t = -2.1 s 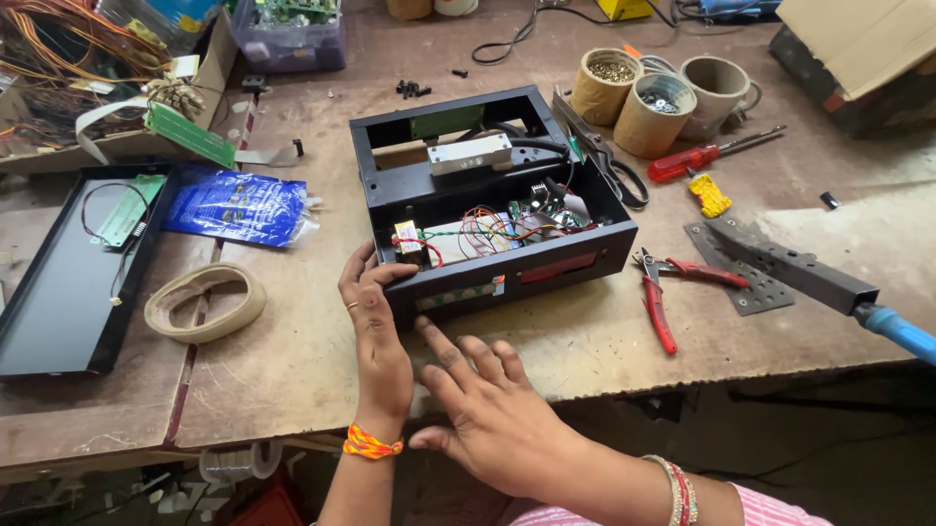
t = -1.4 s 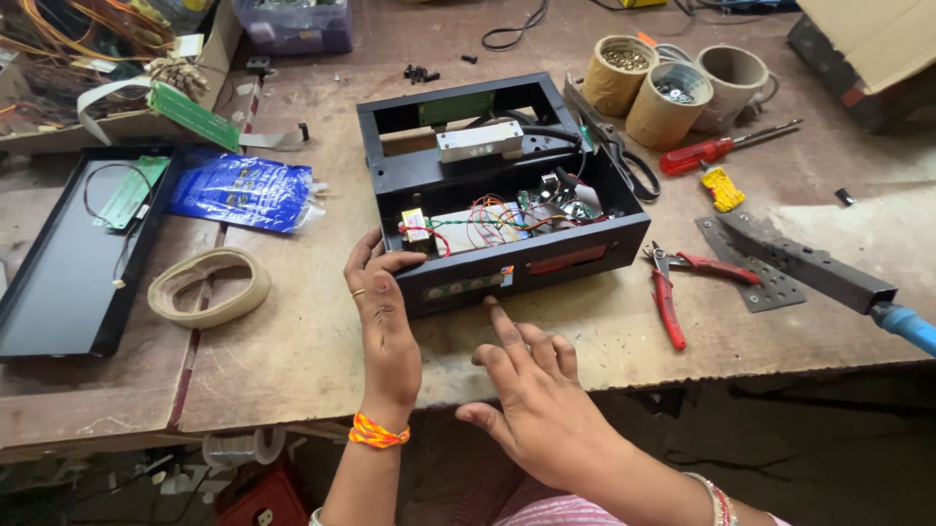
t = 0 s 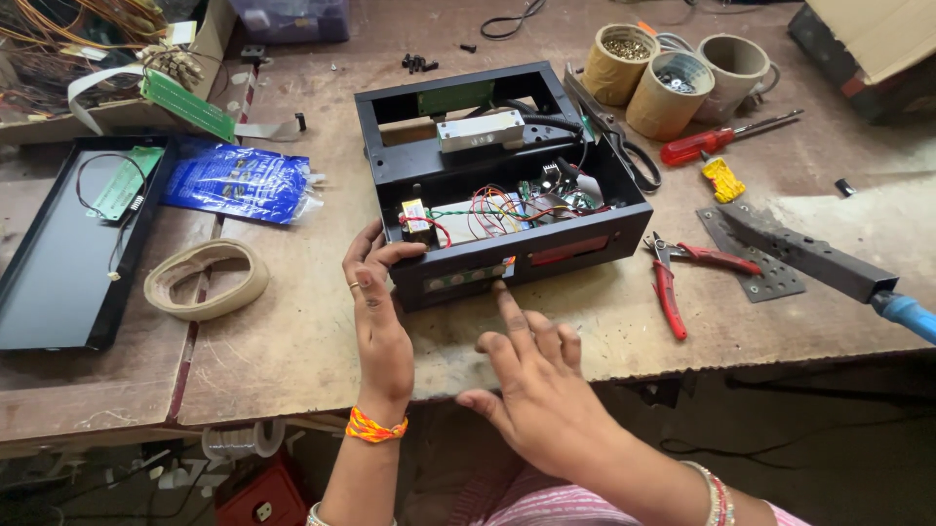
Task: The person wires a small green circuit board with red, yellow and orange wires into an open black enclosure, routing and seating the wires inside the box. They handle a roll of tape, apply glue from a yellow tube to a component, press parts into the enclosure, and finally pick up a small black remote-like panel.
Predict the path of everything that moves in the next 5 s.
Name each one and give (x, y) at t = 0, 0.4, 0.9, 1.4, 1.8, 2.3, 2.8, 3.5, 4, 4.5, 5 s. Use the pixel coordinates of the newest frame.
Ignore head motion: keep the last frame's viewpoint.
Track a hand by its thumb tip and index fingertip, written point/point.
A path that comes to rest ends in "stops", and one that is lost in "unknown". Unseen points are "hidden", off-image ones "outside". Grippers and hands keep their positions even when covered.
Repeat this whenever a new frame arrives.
yellow glue tube: (722, 180) (722, 180) (722, 180) (687, 168) (684, 169) (706, 142) (577, 371) (558, 365) (550, 294) (544, 294) (581, 293)
small black glue cap: hidden hidden hidden hidden hidden hidden (541, 372) (446, 333) (384, 307) (389, 310) (393, 315)
left hand: (356, 276)/(415, 247) (349, 277)/(414, 250) (358, 278)/(415, 249) (393, 288)/(399, 253) (453, 314)/(451, 295) (471, 310)/(467, 290) (536, 377)/(536, 363) (502, 340)/(487, 357) (364, 304)/(392, 317) (371, 306)/(397, 319) (372, 311)/(399, 322)
right hand: (461, 401)/(485, 340) (405, 425)/(424, 358) (635, 252)/(642, 229) (705, 188)/(724, 163) (690, 164)/(718, 147) (703, 149)/(734, 114) (585, 367)/(569, 337) (550, 377)/(551, 351) (541, 299)/(551, 281) (535, 301)/(541, 285) (559, 304)/(573, 292)

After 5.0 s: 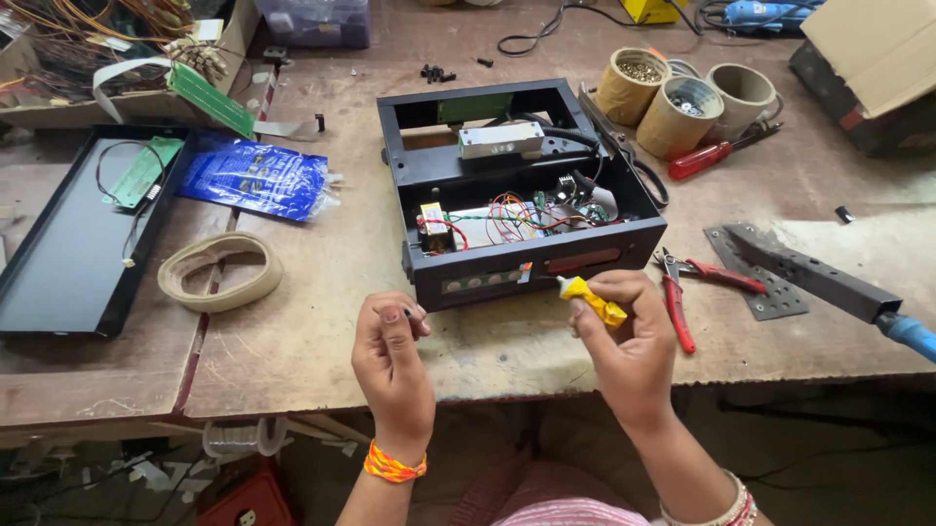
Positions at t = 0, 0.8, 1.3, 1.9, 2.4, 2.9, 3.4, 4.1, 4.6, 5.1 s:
yellow glue tube: (592, 300) (492, 314) (572, 301) (526, 306) (566, 327) (593, 348) (717, 181) stops
small black glue cap: (411, 313) (425, 307) (433, 304) (428, 306) (516, 324) hidden hidden hidden hidden hidden
black printed keypad panel: hidden hidden hidden hidden hidden hidden hidden (363, 301) (356, 307) (332, 335)
left hand: (392, 307)/(416, 320) (392, 310)/(414, 320) (427, 309)/(429, 296) (424, 315)/(426, 299) (506, 328)/(515, 318) (564, 355)/(579, 329) (224, 458)/(253, 300) (365, 363)/(374, 349) (354, 318)/(322, 287) (328, 332)/(303, 308)
right hand: (572, 309)/(586, 298) (482, 322)/(489, 305) (554, 309)/(565, 295) (518, 315)/(527, 298) (563, 340)/(566, 314) (605, 328)/(592, 318) (688, 220)/(692, 203) (615, 270)/(606, 302) (514, 347)/(521, 336) (493, 370)/(499, 361)

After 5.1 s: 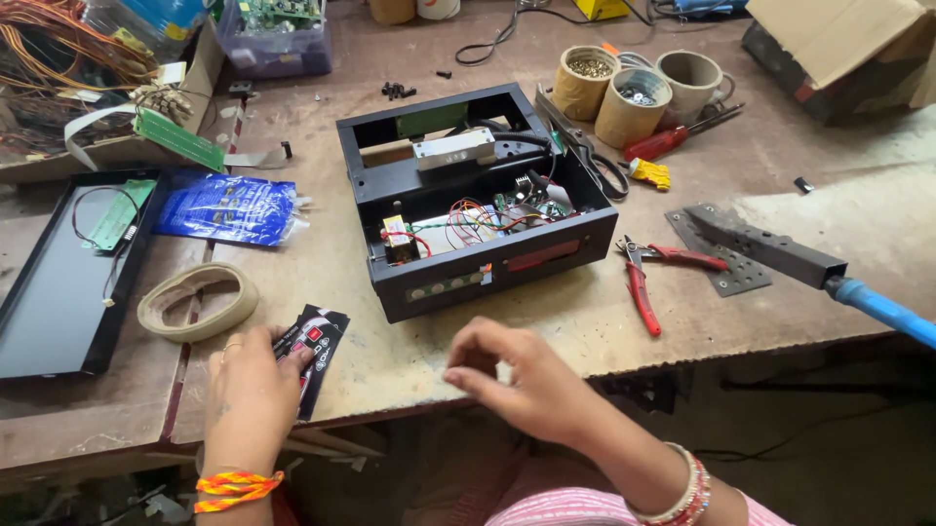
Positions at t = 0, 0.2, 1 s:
black printed keypad panel: (309, 355) (314, 350) (442, 334)
left hand: (304, 353)/(279, 332) (309, 347)/(281, 330) (435, 330)/(435, 330)
right hand: (453, 376)/(460, 366) (424, 396)/(433, 385) (456, 351)/(460, 303)

